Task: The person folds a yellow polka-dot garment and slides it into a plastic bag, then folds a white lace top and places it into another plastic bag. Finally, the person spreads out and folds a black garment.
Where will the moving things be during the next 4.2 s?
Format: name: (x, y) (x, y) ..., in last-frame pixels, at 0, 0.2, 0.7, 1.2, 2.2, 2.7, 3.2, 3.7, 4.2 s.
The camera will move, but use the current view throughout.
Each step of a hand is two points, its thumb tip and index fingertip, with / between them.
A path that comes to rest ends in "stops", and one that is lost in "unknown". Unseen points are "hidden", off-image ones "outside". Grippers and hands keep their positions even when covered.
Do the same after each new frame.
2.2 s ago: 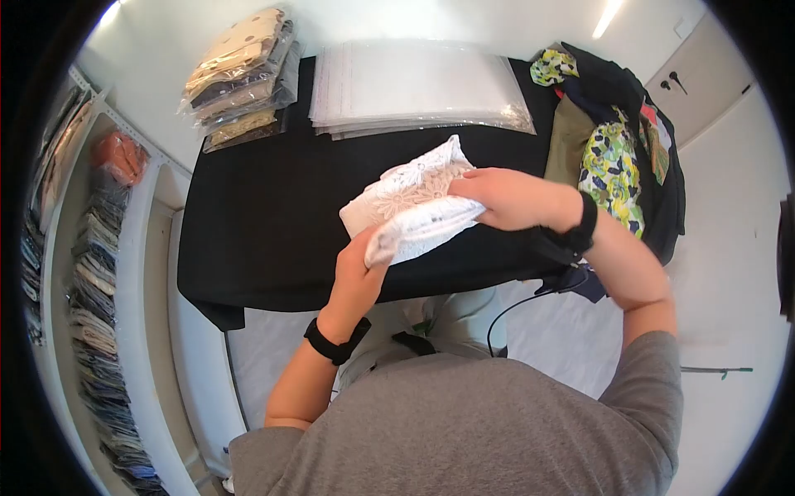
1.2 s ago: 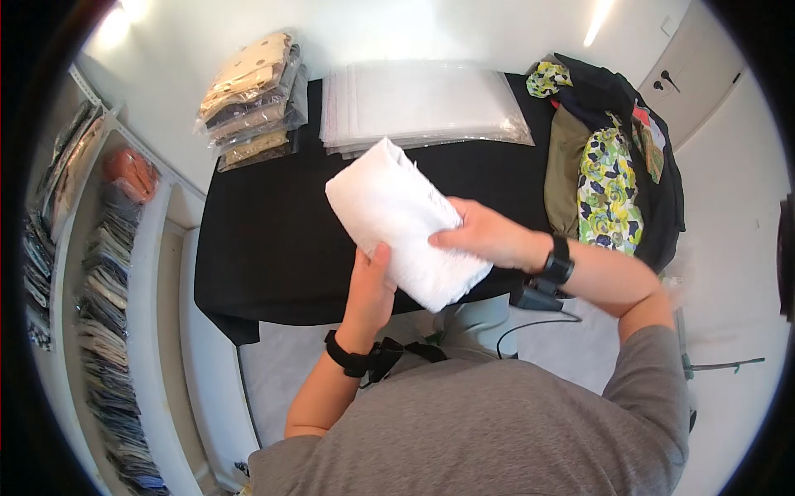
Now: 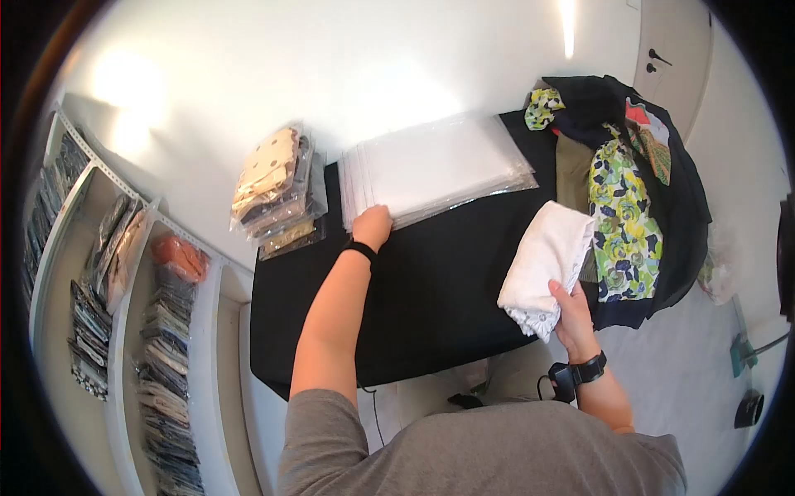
white lace top: (547, 267) (548, 266) (553, 269) (616, 268) (533, 302) (519, 285) (479, 241) (450, 230) (413, 235)
clear plastic bag: (435, 167) (436, 164) (437, 187) (460, 235) (467, 256) (472, 261) (465, 259) (440, 259) (425, 264)
left hand: (384, 218)/(383, 217) (380, 212)/(379, 214) (435, 249)/(426, 248) (436, 310)/(424, 279) (442, 303)/(458, 271) (458, 305)/(471, 262) (474, 312)/(498, 273) (442, 326)/(466, 289) (424, 334)/(448, 302)
right hand: (556, 280)/(554, 263) (554, 282)/(551, 265) (565, 283)/(561, 264) (628, 282)/(627, 261) (543, 339)/(547, 315) (533, 314)/(523, 291) (492, 257)/(494, 235) (463, 245)/(464, 219) (421, 238)/(429, 214)

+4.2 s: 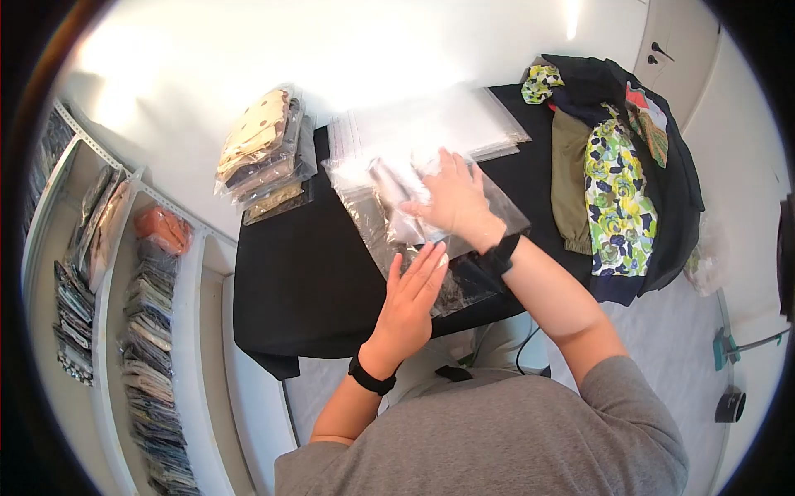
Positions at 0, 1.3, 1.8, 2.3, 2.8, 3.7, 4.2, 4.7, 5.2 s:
white lace top: (410, 192) (403, 206) (411, 210) (415, 228) (412, 236) (412, 244) (409, 244) (407, 234) (409, 233)
clear plastic bag: (422, 223) (417, 246) (426, 252) (429, 270) (419, 245) (418, 244) (412, 244) (408, 237) (409, 235)
left hand: (419, 296)/(446, 261) (406, 358)/(404, 349) (351, 276)/(345, 267) (355, 319)/(364, 300) (353, 312)/(359, 308) (351, 289)/(351, 307) (407, 280)/(401, 237) (407, 280)/(401, 240) (401, 269)/(405, 229)
right hand: (417, 197)/(426, 174) (494, 325)/(481, 321) (497, 225)/(503, 223) (510, 267)/(495, 252) (509, 266)/(503, 270) (436, 279)/(433, 250) (442, 269)/(425, 241) (443, 271)/(426, 245) (447, 256)/(422, 235)

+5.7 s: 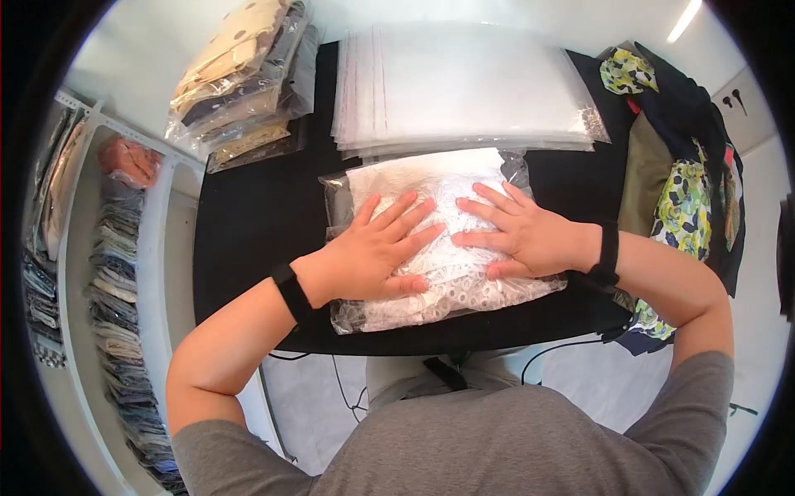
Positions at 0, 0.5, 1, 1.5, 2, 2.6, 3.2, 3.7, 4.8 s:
white lace top: (441, 236) (443, 233) (443, 233) (442, 232) (443, 246) (437, 276) (439, 270) (438, 269) (435, 262)
clear plastic bag: (439, 236) (440, 233) (440, 233) (439, 232) (443, 245) (442, 276) (442, 269) (441, 270) (436, 263)
left hand: (423, 285)/(436, 226) (419, 278)/(436, 220) (406, 309)/(425, 257) (380, 323)/(407, 266) (321, 297)/(331, 279) (329, 232)/(343, 243) (343, 244)/(343, 255) (341, 243)/(341, 253) (326, 185)/(326, 205)

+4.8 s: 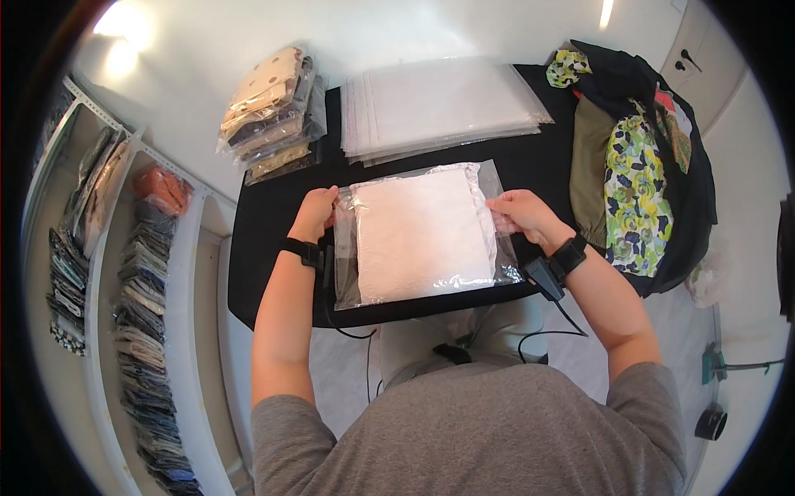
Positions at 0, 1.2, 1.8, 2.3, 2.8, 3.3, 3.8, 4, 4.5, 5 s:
white lace top: (422, 232) (406, 200) (267, 75) (263, 70) stops
clear plastic bag: (424, 233) (403, 200) (266, 76) (263, 72) stops
black T-shirt with colorful print: (674, 143) (674, 143) (674, 143) (674, 143) (674, 143) (686, 145) (689, 107) (703, 100) (496, 160) (478, 256)
left hand: (338, 185)/(339, 200) (344, 173)/(359, 161) (236, 95)/(236, 94) (220, 94)/(232, 91) (334, 146)/(326, 159) (359, 160)/(351, 175) (368, 157)/(359, 169) (374, 156)/(366, 168) (407, 201)/(404, 169) (394, 239)/(422, 194)
right hand: (488, 202)/(492, 209) (498, 195)/(496, 209) (505, 195)/(500, 204) (504, 194)/(499, 202) (509, 196)/(502, 202) (654, 113)/(663, 104) (729, 68)/(723, 68) unknown

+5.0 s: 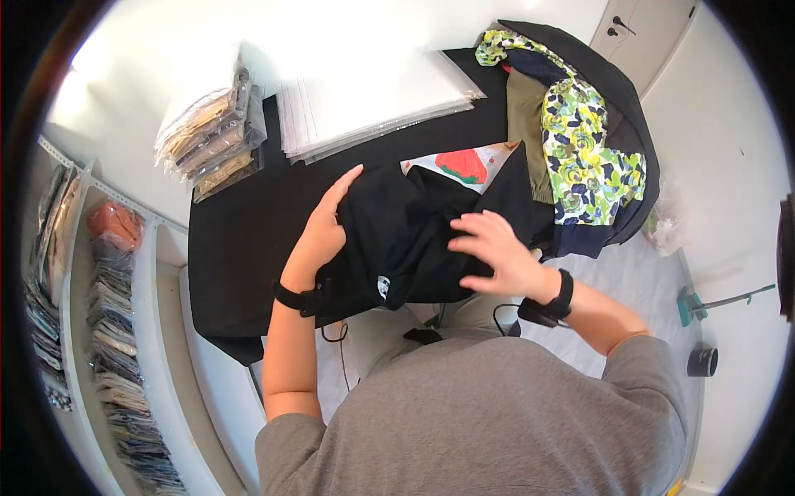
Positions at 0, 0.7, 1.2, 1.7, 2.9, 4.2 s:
black T-shirt with colorful print: (429, 229) (446, 226) (483, 163) (380, 134) (365, 137) (463, 149)
left hand: (343, 224)/(364, 175) (339, 233)/(373, 212) (342, 143)/(333, 108) unknown
right hand: (470, 273)/(459, 245) (511, 266)/(508, 258) (680, 130)/(674, 116) unknown

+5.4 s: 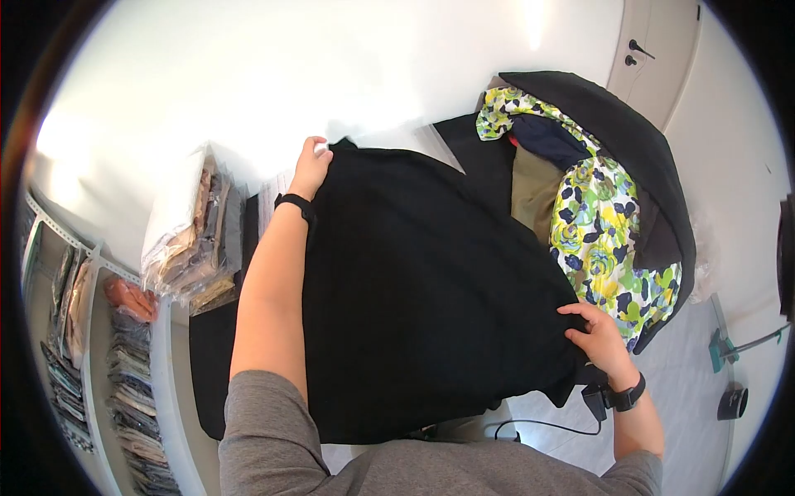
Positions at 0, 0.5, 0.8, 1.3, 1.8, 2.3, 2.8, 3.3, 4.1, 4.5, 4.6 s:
black T-shirt with colorful print: (416, 291) (383, 313) (350, 341) (341, 337) (340, 345) (347, 360) (353, 372) (368, 383) (375, 376) (374, 421) (377, 404)
left hand: (329, 155)/(325, 144) (238, 256)/(246, 251) (213, 345)/(208, 336) (218, 340)/(216, 338) (205, 329)/(198, 327) (281, 449)/(280, 446) (306, 472)/(306, 462) (309, 493)/(310, 486) (317, 482)/(317, 473) outside/(296, 495) outside/(301, 493)
right hand: (567, 337)/(562, 312) (566, 337)/(559, 312) (565, 339)/(557, 313) (566, 341)/(558, 313) (569, 337)/(560, 312) (567, 337)/(558, 312) (577, 333)/(590, 317) (598, 339)/(596, 340) (592, 377)/(594, 379) (647, 367)/(630, 356) (627, 363)/(612, 359)

